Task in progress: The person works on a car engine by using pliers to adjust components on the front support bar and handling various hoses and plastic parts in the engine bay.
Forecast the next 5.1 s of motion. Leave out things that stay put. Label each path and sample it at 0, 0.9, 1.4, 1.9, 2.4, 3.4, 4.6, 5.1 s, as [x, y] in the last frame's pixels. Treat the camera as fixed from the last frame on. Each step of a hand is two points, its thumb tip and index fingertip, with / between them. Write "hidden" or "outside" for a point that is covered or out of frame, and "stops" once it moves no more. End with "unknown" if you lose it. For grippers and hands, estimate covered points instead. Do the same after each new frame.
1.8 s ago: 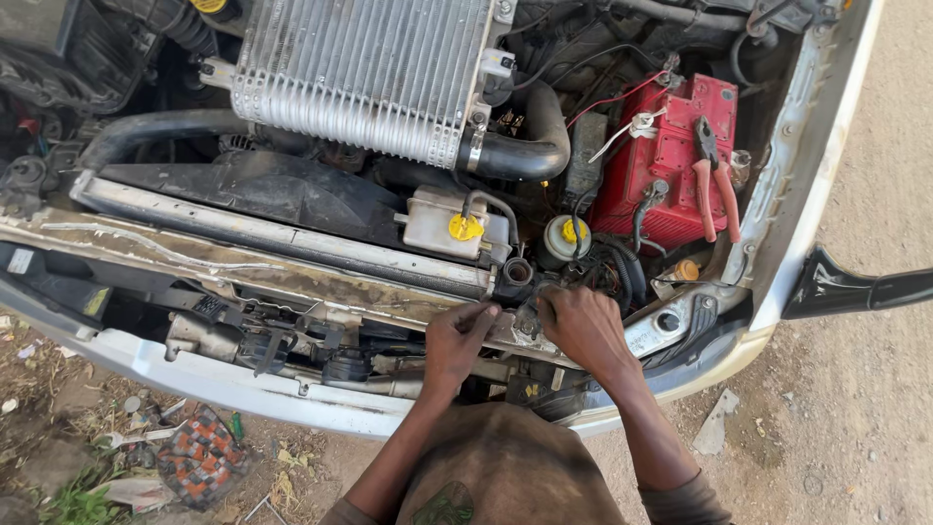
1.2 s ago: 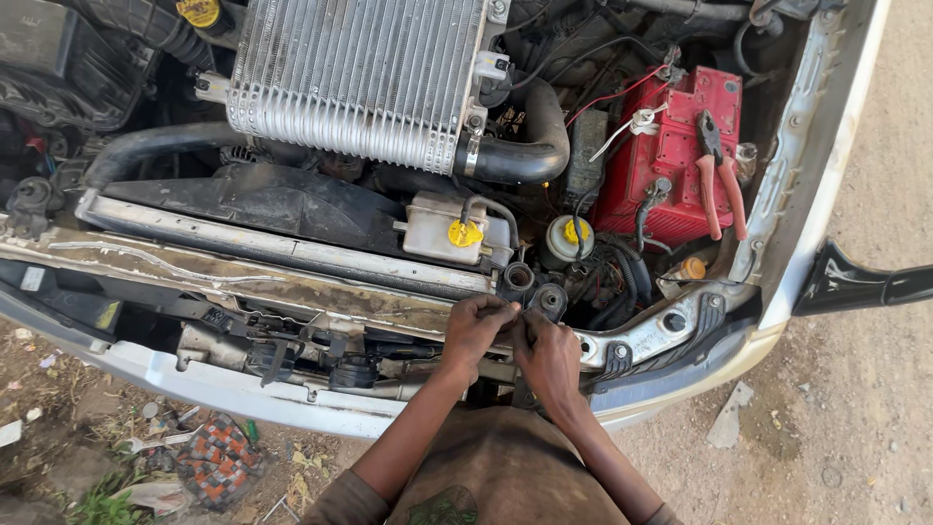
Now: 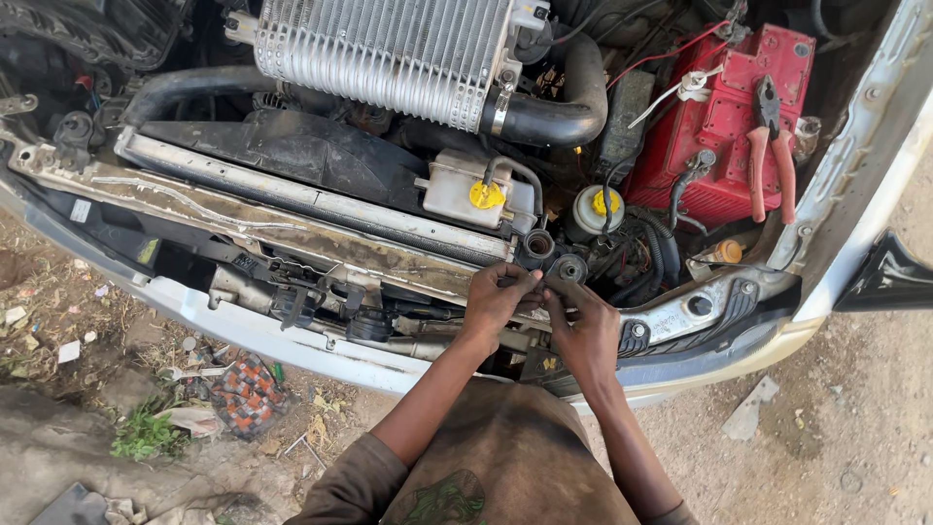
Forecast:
left hand: [537, 274]/[534, 284] [550, 268]/[540, 275] [548, 274]/[543, 281] [541, 271]/[539, 282] [537, 275]/[538, 278] [526, 281]/[519, 274] [503, 274]/[507, 271] [506, 262]/[509, 272]
right hand: [544, 294]/[549, 277] [542, 301]/[540, 290] [556, 285]/[557, 275] [549, 279]/[554, 272] [553, 284]/[557, 277] [550, 284]/[566, 276] [542, 273]/[552, 267] [537, 292]/[546, 269]

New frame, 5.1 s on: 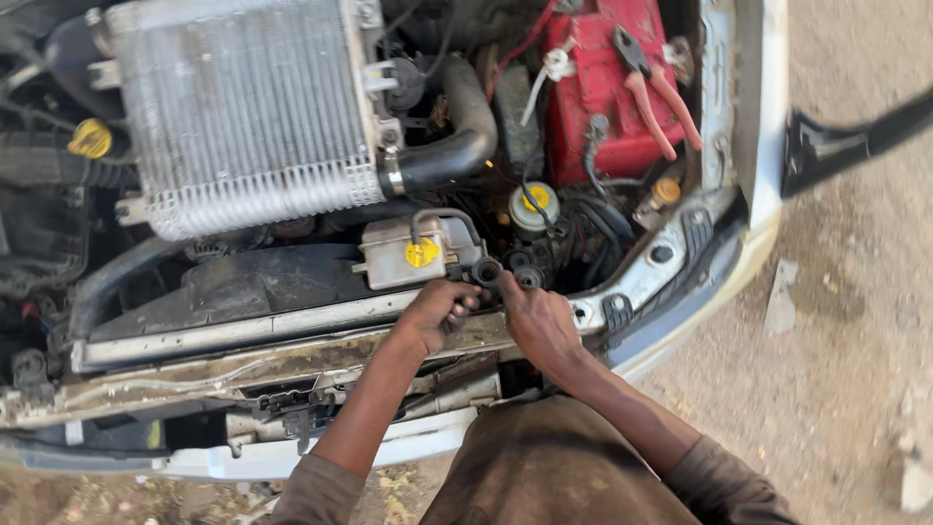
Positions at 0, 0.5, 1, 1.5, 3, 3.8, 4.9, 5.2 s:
left hand: [474, 290]/[481, 298] [484, 296]/[491, 302] [478, 310]/[486, 315] [467, 309]/[477, 312] [496, 299]/[482, 281] [486, 278]/[493, 274] [501, 311]/[477, 312] [497, 311]/[490, 304]
right hand: [512, 306]/[510, 282] [511, 313]/[523, 309] [499, 334]/[512, 328] [478, 335]/[495, 328] [525, 301]/[527, 272] [510, 319]/[510, 304] [515, 303]/[514, 277] [516, 296]/[510, 281]

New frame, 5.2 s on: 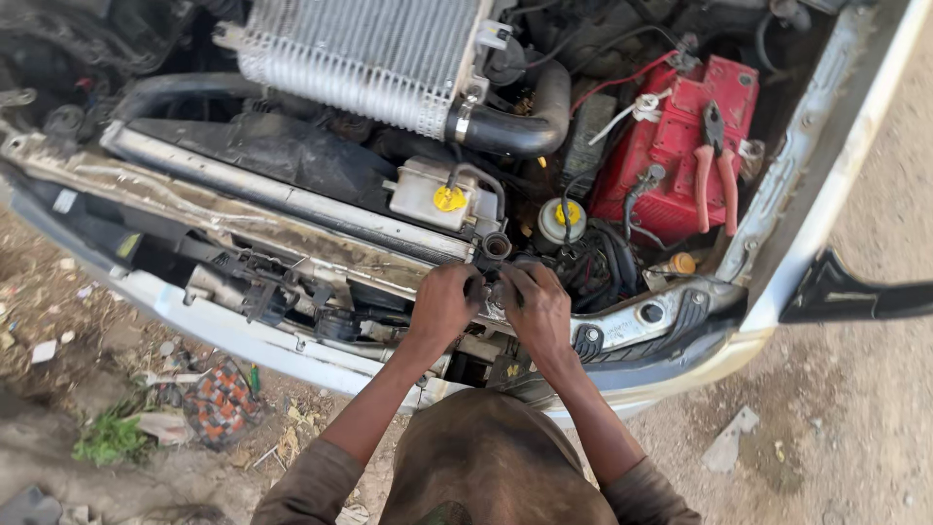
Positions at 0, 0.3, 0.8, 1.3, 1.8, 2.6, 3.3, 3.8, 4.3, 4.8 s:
red-handled pliers: [714, 162] [714, 162] [714, 162] [752, 180] [502, 386] [390, 334] [379, 318] [354, 300] [377, 330] [408, 311]
left hand: [478, 288]/[476, 279] [481, 275]/[475, 271] [480, 314]/[475, 308] [430, 376]/[437, 378] [466, 319]/[469, 318] [429, 350]/[440, 352] [439, 347]/[451, 349] [470, 311]/[476, 314] [481, 289]/[485, 288] [466, 337]/[477, 342]
right hand: [502, 280]/[503, 264] [509, 296]/[506, 279] [678, 217]/[716, 193] [745, 181]/[745, 195] [528, 400]/[524, 376] [476, 367]/[499, 369] [465, 354]/[473, 353] [465, 334]/[456, 330] [447, 376]/[453, 355] [474, 389]/[513, 357]

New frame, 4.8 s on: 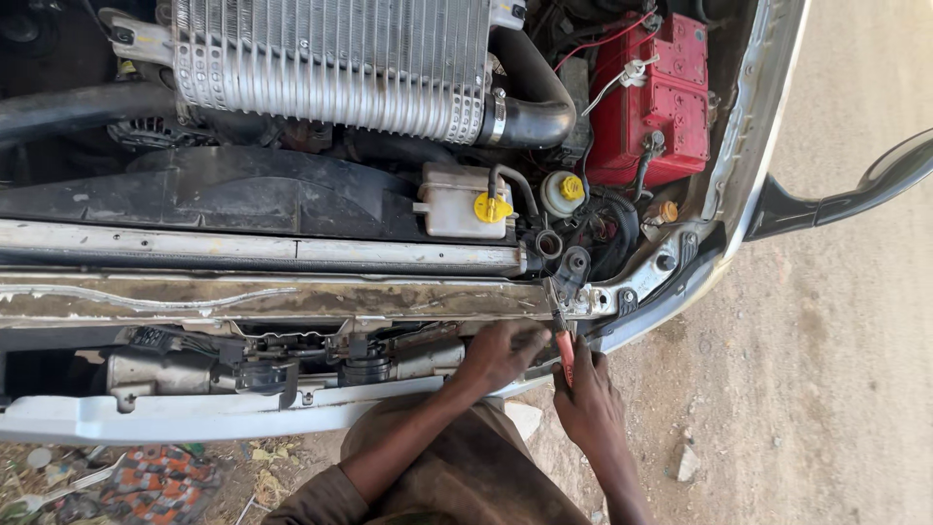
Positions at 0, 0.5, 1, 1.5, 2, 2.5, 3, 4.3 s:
red-handled pliers: [563, 338] [548, 321] [541, 319] [542, 323] [539, 324] [535, 315] [540, 320] [515, 324]
left hand: [545, 336]/[542, 336] [546, 334]/[545, 316] [548, 326]/[544, 329] [544, 324]/[538, 325] [541, 319]/[521, 299] [527, 318]/[514, 315] [524, 317]/[517, 333] [509, 331]/[507, 325]
right hand: [561, 378]/[583, 335] [545, 372]/[578, 322] [538, 363]/[574, 327] [533, 363]/[561, 350] [523, 377]/[526, 361] [535, 367]/[513, 350] [558, 357]/[547, 348] [491, 370]/[550, 325]

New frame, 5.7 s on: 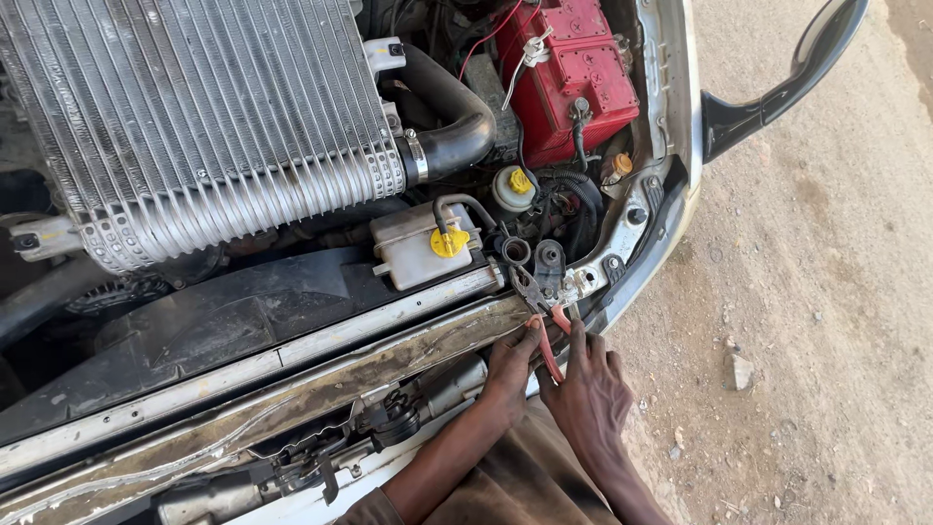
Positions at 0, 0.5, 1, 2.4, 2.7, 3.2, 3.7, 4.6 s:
red-handled pliers: [547, 321] [548, 323] [547, 325] [529, 323] [541, 309] [553, 303] [530, 369] [551, 344]
left hand: [536, 325]/[549, 323] [539, 325]/[557, 324] [544, 326]/[556, 331] [553, 320]/[533, 345] [570, 312]/[549, 324] [477, 285]/[456, 288] [417, 236]/[362, 209] [427, 249]/[379, 216]
right hand: [540, 372]/[582, 318] [546, 373]/[582, 320] [559, 380]/[578, 335] [554, 374]/[530, 365] [566, 360]/[551, 346] [567, 323]/[527, 323] [546, 417]/[516, 403] [566, 377]/[543, 350]

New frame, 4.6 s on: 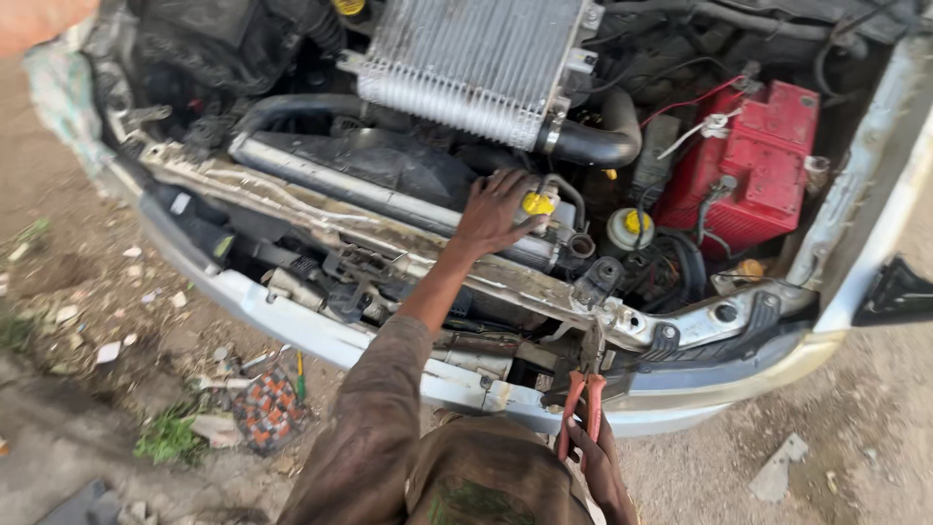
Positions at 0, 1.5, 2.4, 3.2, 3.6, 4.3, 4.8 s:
red-handled pliers: [586, 389] [592, 348] [608, 351] [619, 363] [632, 361] [633, 359] [635, 348]
left hand: [544, 222]/[531, 179] [572, 280]/[568, 290] [572, 271]/[566, 281] [573, 273]/[579, 233] [563, 273]/[575, 243] [572, 280]/[578, 237] [577, 274]/[573, 233]
right hand: [573, 419]/[577, 393] [582, 373]/[589, 347] [598, 380]/[595, 358] [614, 395]/[611, 374] [621, 390]/[622, 365] [622, 386]/[626, 359] [618, 380]/[618, 358]

